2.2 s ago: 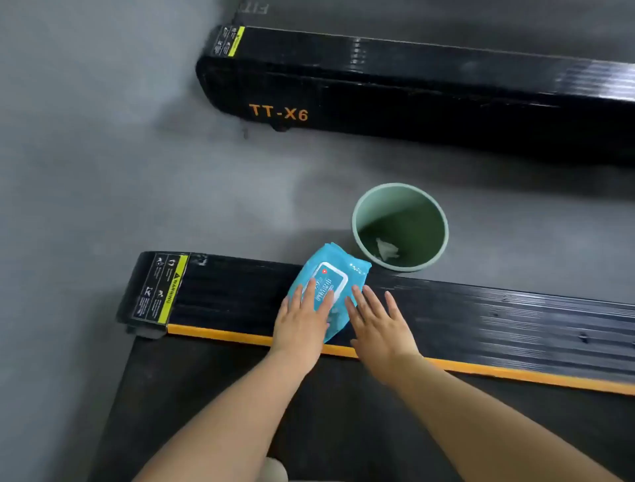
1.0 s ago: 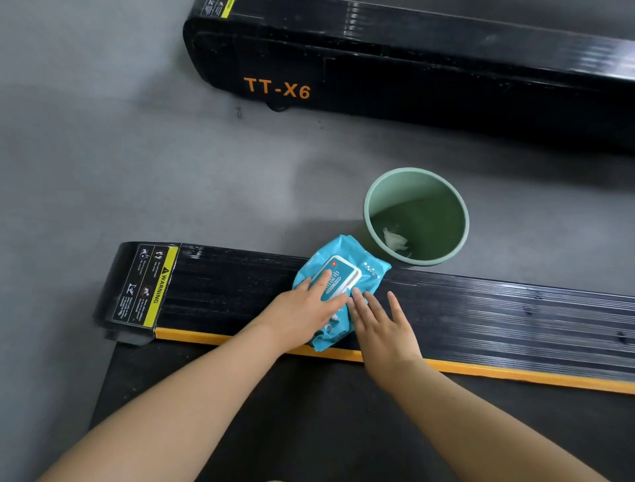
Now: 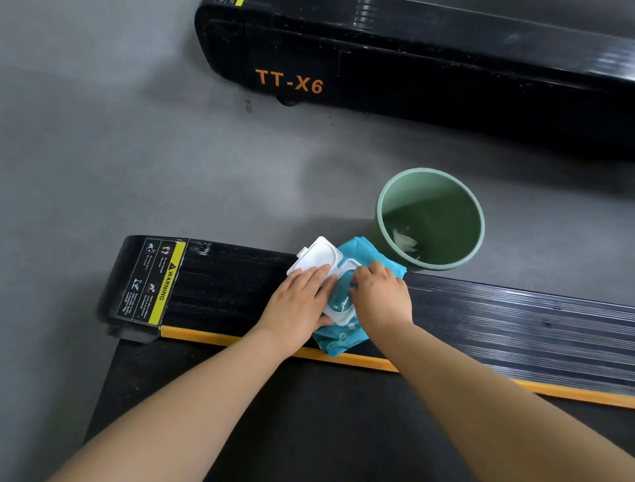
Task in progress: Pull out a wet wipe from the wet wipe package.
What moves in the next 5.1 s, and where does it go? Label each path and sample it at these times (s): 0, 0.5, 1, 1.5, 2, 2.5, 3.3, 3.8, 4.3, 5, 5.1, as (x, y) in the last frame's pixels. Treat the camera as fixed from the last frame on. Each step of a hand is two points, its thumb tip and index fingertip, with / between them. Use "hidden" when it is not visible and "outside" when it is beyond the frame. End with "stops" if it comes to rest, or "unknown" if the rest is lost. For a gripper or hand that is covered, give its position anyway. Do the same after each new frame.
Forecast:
blue wet wipe package: (349, 290) (351, 293) (351, 295) (351, 299) (353, 300) (354, 300) (353, 299) (357, 302) (362, 301) stops
white wet wipe: hidden hidden hidden hidden hidden hidden (360, 304) (360, 309) (384, 314) (367, 320) (370, 323)
left hand: (337, 310)/(339, 263) (318, 330)/(325, 314) (318, 331)/(325, 319) (319, 334)/(336, 309) (320, 334)/(333, 314) (321, 333)/(333, 312) (320, 338)/(337, 310) (321, 341)/(341, 308) (342, 320)/(356, 291) (329, 336)/(345, 305) (339, 322)/(357, 293)
right hand: (352, 277)/(354, 269) (346, 327)/(344, 320) (349, 302)/(341, 293) (355, 318)/(349, 312) (356, 308)/(347, 292) (354, 308)/(343, 292) (376, 298)/(371, 295) (363, 309)/(368, 300) (408, 308)/(407, 306) (379, 344)/(381, 337) (388, 335)/(388, 338)

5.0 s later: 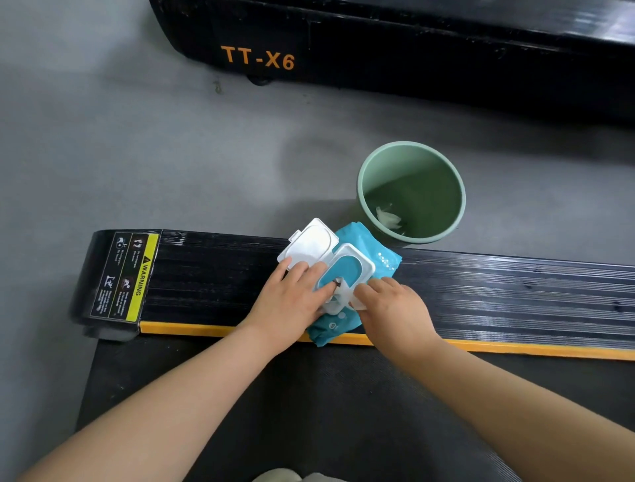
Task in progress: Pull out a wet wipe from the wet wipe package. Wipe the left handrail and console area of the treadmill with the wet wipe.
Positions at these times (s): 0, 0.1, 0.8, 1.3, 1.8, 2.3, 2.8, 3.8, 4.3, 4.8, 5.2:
white wet wipe: (353, 298) (356, 300) (388, 283) (381, 288) (389, 293) (546, 328) hidden hidden hidden hidden hidden
left hand: (316, 317)/(330, 285) (324, 303)/(341, 271) (327, 322)/(331, 298) (325, 300)/(333, 258) (353, 322)/(359, 282) (541, 344)/(549, 276) unknown
right hand: (367, 321)/(367, 313) (374, 311)/(375, 313) (402, 306)/(409, 286) (396, 315)/(355, 279) (417, 337)/(390, 287) (556, 343)/(549, 302) unknown

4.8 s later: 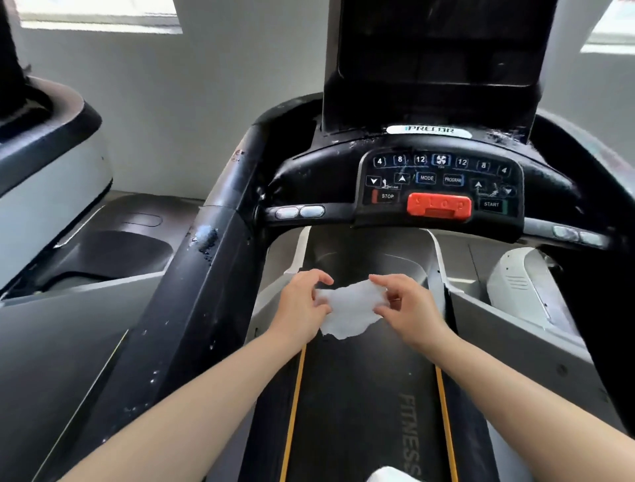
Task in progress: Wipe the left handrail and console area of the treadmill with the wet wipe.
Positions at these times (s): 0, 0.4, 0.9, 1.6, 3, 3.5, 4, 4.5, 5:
white wet wipe: (351, 308) (340, 268) (328, 241) (294, 248) (249, 225) (275, 185) (249, 165) (234, 159) (228, 178)
left hand: (325, 304)/(333, 283) (330, 266)/(325, 260) (308, 234)/(314, 241) (284, 242)/(294, 234) (213, 241)/(211, 225) (232, 199)/(232, 185) (236, 183)/(225, 168) (240, 190)/(218, 160) (237, 194)/(209, 157)
right hand: (377, 306)/(368, 276) (360, 259)/(353, 256) (333, 233)/(328, 226) (300, 229)/(292, 212) (256, 216)/(241, 213) (286, 179)/(278, 168) (243, 180)/(239, 163) (236, 167)/(223, 163) (236, 190)/(224, 189)

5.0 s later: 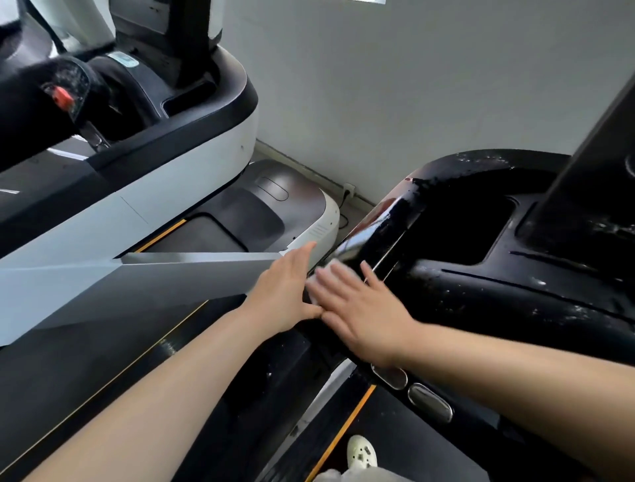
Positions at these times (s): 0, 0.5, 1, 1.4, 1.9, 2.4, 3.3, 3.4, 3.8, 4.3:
white wet wipe: (325, 279) (341, 305) (377, 264) (393, 208) (421, 178) (429, 172) (469, 163) (452, 167) (510, 159) (498, 160)
left hand: (327, 310)/(316, 236) (321, 303)/(328, 257) (339, 258)/(356, 238) (340, 230)/(356, 214) (354, 222)/(371, 214) (378, 195)/(392, 176) (474, 194)/(488, 158) (455, 199)/(466, 166) (510, 187)/(531, 154) (487, 191)/(519, 161)
right hand: (324, 314)/(316, 287) (312, 329)/(342, 288) (343, 270)/(369, 252) (370, 226)/(378, 209) (405, 191)/(402, 179) (413, 186)/(413, 171) (565, 176)/(588, 159) (565, 175)/(586, 158) (572, 181)/(584, 141) (576, 180)/(595, 121)

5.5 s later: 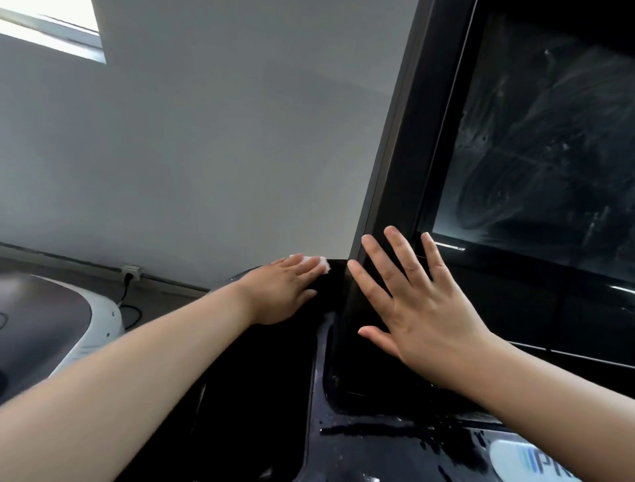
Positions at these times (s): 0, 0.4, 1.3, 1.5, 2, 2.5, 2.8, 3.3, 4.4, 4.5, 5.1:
white wet wipe: (312, 264) (265, 269) (323, 278) (319, 287) (300, 306) (309, 353) (310, 342) (294, 480) (341, 453) (329, 475) (331, 443)
left hand: (317, 284)/(329, 254) (275, 296)/(271, 260) (312, 312)/(342, 278) (298, 323)/(311, 311) (286, 340)/(317, 302) (288, 406)/(320, 343) (293, 384)/(319, 328) outside/(328, 455) (334, 470)/(336, 455) outside/(352, 461) outside/(339, 415)
right hand: (361, 320)/(357, 255) (362, 319)/(360, 254) (367, 342)/(367, 270) (369, 345)/(370, 272) (369, 351)/(371, 277) (368, 351)/(372, 277) (368, 349)/(370, 276) (375, 464)/(367, 404) (378, 432)/(362, 439) (387, 442)/(365, 439) (398, 454)/(376, 432)

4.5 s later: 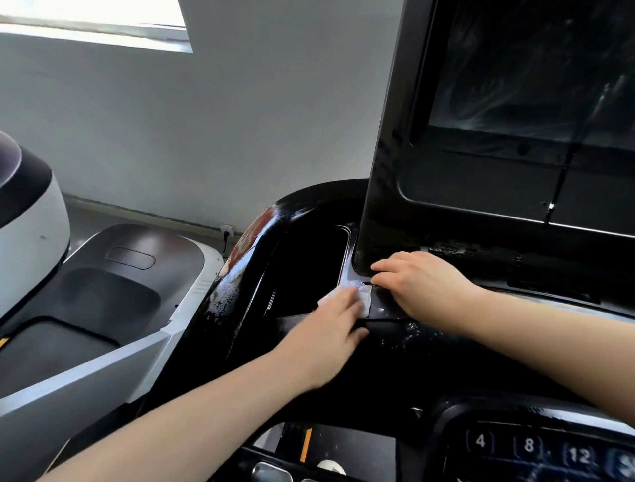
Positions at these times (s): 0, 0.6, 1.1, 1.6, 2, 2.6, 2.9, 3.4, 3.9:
white wet wipe: (349, 300) (355, 288) (349, 304) (291, 326) (282, 326) (270, 334) (272, 348) (273, 365) (244, 269)
left hand: (373, 327)/(369, 299) (371, 316)/(362, 275) (354, 353)/(351, 302) (320, 373)/(302, 322) (306, 381)/(287, 328) (187, 433)/(202, 369) (195, 421)/(206, 349) (194, 420)/(206, 348) (183, 427)/(180, 350)
right hand: (397, 291)/(381, 290) (400, 291)/(391, 287) (400, 294)/(387, 290) (359, 311)/(347, 305) (332, 325)/(312, 314) (286, 387)/(287, 346) (299, 384)/(303, 360) (283, 412)/(282, 377) (226, 291)/(235, 277)

